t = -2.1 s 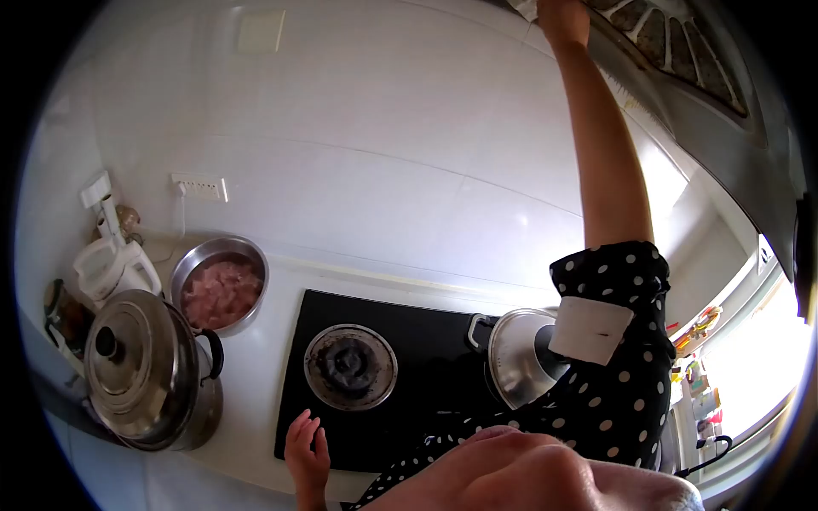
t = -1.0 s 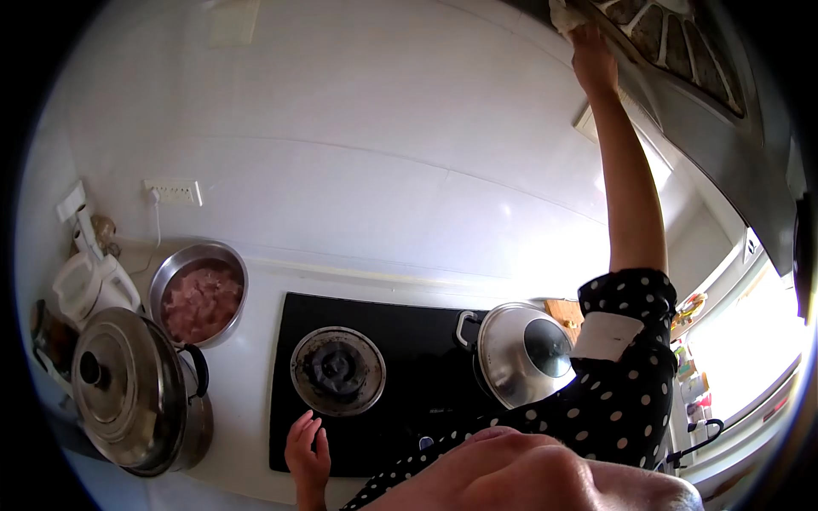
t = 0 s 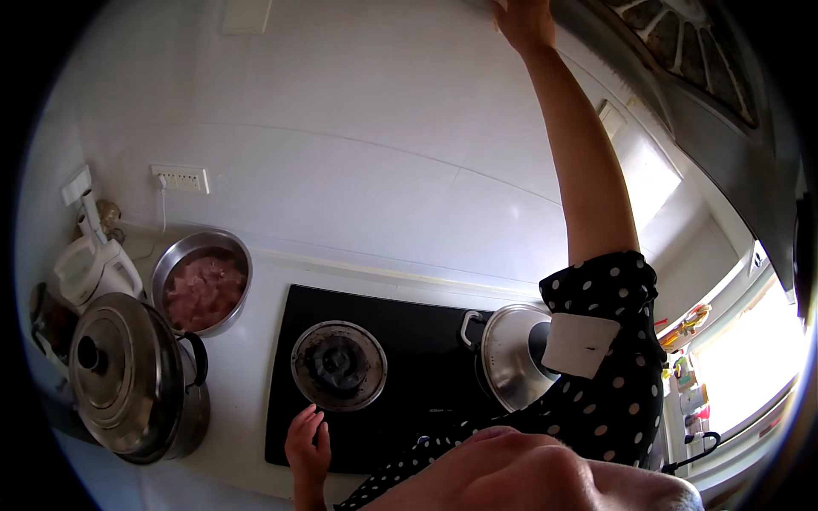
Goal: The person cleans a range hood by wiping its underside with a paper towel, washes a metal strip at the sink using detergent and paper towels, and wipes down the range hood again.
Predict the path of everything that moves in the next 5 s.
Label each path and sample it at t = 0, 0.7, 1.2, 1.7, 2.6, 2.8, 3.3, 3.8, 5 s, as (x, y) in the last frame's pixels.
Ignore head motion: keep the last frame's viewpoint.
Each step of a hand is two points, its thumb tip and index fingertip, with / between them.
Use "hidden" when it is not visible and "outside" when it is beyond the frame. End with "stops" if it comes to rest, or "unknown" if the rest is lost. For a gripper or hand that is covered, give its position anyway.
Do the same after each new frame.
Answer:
white paper towel: (521, 22) (599, 32) hidden hidden (557, 239) (596, 373) (645, 491) (647, 483) (624, 464)
left hand: (324, 425)/(321, 417) (319, 427)/(316, 419) (331, 416)/(328, 408) (328, 422)/(325, 413) (464, 453)/(474, 444) (568, 469)/(568, 454) (646, 466)/(644, 467) (653, 456)/(650, 457) (653, 431)/(651, 431)
right hand: outside (595, 22)/(608, 37) outside (604, 12)/(614, 8) (587, 209)/(562, 204) (636, 353)/(613, 338) (658, 494)/(651, 492) (654, 492)/(650, 496) (626, 463)/(628, 464)

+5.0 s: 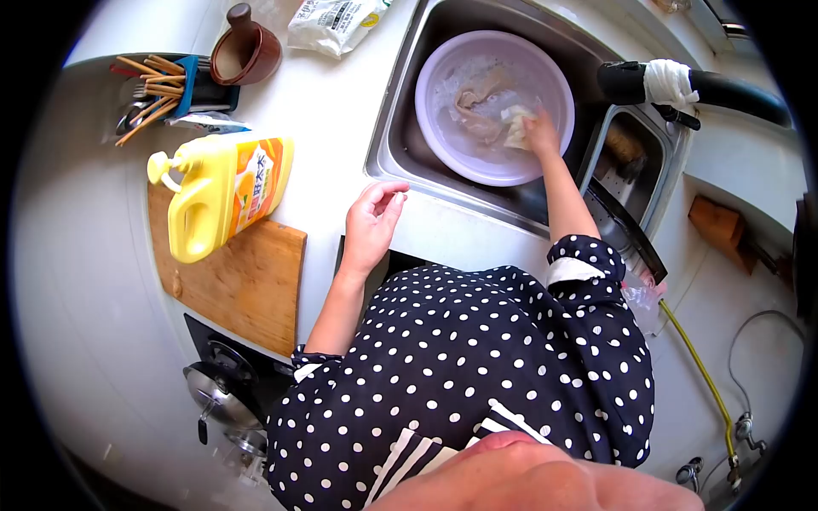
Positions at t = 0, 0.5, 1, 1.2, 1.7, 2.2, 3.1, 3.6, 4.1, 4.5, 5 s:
white paper towel: (516, 126) (499, 146) (523, 117) (521, 120) (517, 126) (542, 119) (508, 113) (531, 119) (495, 165) (461, 209) (502, 200)
left hand: (401, 198)/(406, 187) (410, 185)/(416, 177) (410, 182)/(416, 175) (410, 178)/(415, 172) (423, 179)/(428, 173) (394, 197)/(402, 187) (378, 209)/(386, 199) (348, 223)/(356, 210) (340, 246)/(345, 232) (453, 213)/(460, 185) (489, 152)/(497, 158)
right hand: (517, 126)/(529, 113) (499, 138)/(507, 128) (528, 101)/(520, 104) (522, 105)/(523, 105) (519, 119)/(510, 112) (538, 105)/(527, 104) (516, 92)/(505, 95) (547, 77)/(541, 111) (513, 130)/(525, 116) (468, 196)/(453, 152) (517, 231)/(519, 203)

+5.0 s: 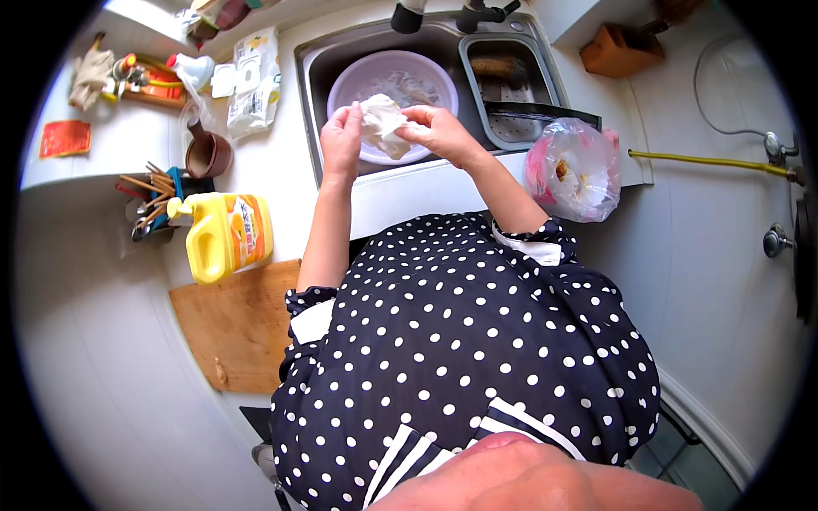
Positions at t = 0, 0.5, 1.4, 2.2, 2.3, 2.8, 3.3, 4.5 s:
white paper towel: (382, 125) (419, 113) (432, 125) (435, 135) (435, 138) (469, 150) (506, 174) (578, 142)
long black metal strip (grease tray): (543, 112) (543, 112) (543, 110) (550, 101) (560, 91) (671, 167) (668, 208) (669, 152)
small pink bin lined with a plastic bag: (573, 169) (573, 169) (573, 169) (573, 169) (573, 169) (573, 169) (573, 169) (604, 126)
left hand: (356, 106)/(367, 108) (410, 111)/(410, 105) (431, 120)/(431, 115) (433, 127)/(433, 122) (432, 130)/(432, 125) (470, 140)/(473, 137) (510, 155)/(509, 160) (587, 122)/(584, 131)
right hand: (396, 129)/(394, 120) (440, 94)/(431, 102) (598, 111)/(598, 113) (599, 111)/(597, 110) (615, 111)/(613, 109) (732, 235)/(728, 227) (701, 274)/(708, 261) (690, 188)/(687, 177)

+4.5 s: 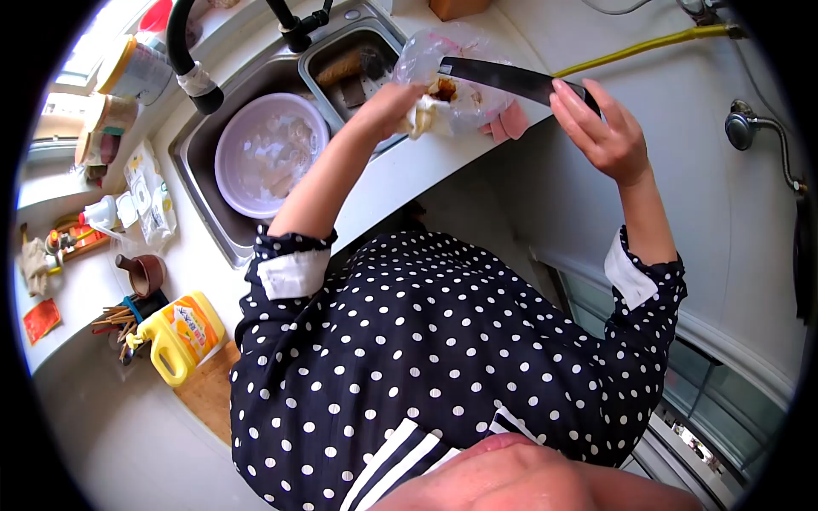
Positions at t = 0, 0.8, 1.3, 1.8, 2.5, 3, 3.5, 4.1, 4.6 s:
white paper towel: (426, 116) (457, 47) (464, 48) (465, 54) (455, 49) (440, 62) (370, 94) (252, 270) (194, 333)
long black metal strip (grease tray): (515, 79) (514, 9) (513, 18) (490, 19) outside (459, 1) outside stops
small pink bin lined with a plastic bag: (454, 79) (477, 27) (481, 26) (485, 25) (484, 25) (474, 35) stops
left hand: (424, 89)/(430, 100) (453, 25)/(458, 34) (464, 23)/(468, 33) (465, 25)/(461, 36) (455, 23)/(444, 20) (439, 35)/(428, 31) (357, 77)/(351, 69) (238, 266)/(222, 253) (152, 379)/(139, 375)
right hand: (575, 109)/(561, 97) outside outside/(553, 4) outside outside outside (450, 7)/outside (251, 248)/(242, 232) (178, 320)/(177, 321)

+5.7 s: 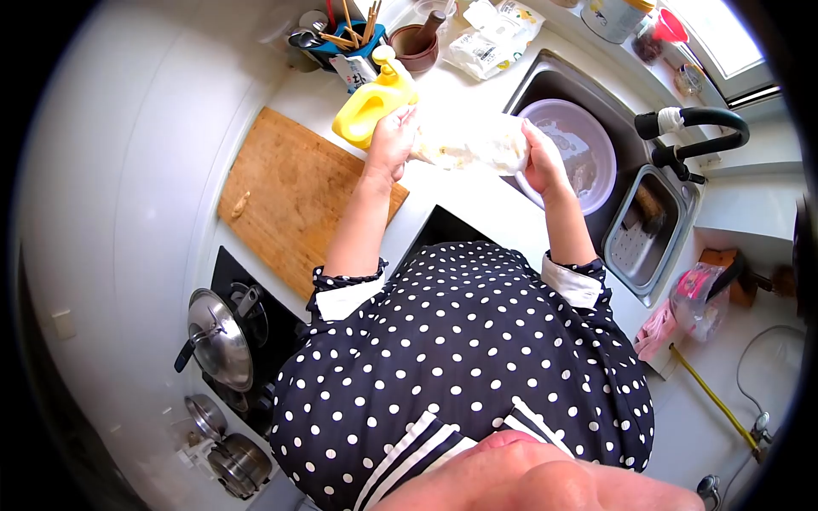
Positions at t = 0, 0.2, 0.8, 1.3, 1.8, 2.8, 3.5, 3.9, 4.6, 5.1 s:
white paper towel: (468, 142) (472, 147) (418, 89) (412, 83) (425, 86) (445, 101) (332, 351) (292, 451) (202, 449) (101, 398)
left hand: (419, 107)/(429, 109) (429, 102)/(440, 107) (393, 22)/(386, 19) (400, 31)/(409, 43) (401, 33)/(398, 43) (373, 34)/(367, 38) (322, 354)/(321, 348) (295, 450)/(286, 448) (201, 455)/(199, 451) (196, 459)/(192, 453)
right hand: (523, 123)/(506, 121) (522, 120)/(484, 125) (412, 88)/(411, 81) (397, 91)/(398, 74) (408, 100)/(408, 77) (436, 116)/(431, 98) (341, 359)/(338, 346) (289, 455)/(293, 449) (205, 453)/(204, 452) (103, 402)/(100, 396)

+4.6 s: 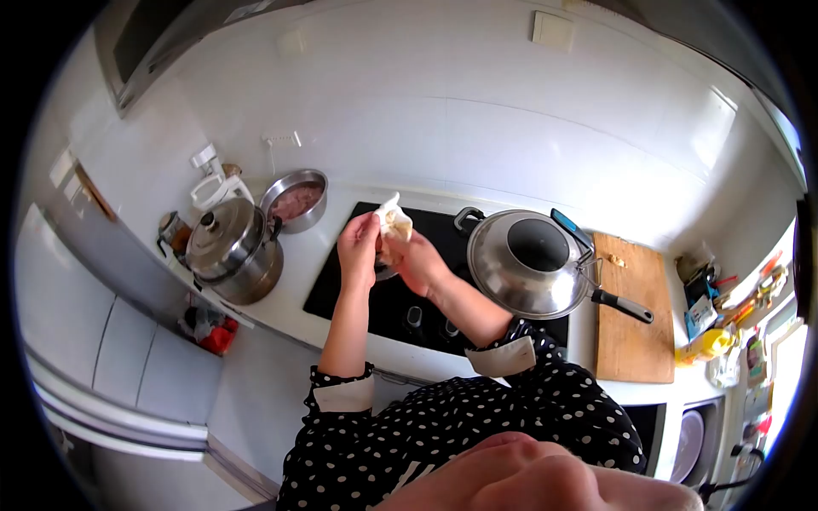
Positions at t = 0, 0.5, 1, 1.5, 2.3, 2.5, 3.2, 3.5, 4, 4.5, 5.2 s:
white paper towel: (392, 224) (540, 62) hidden hidden hidden hidden hidden outside outside outside outside
left hand: (375, 218)/(374, 213) (364, 204)/(371, 196) (383, 246)/(390, 243) (380, 250)/(387, 247) (374, 257)/(382, 255) (371, 260)/(378, 259) unknown
right hand: (391, 231)/(380, 226) (535, 62)/(536, 59) outside outside outside unknown

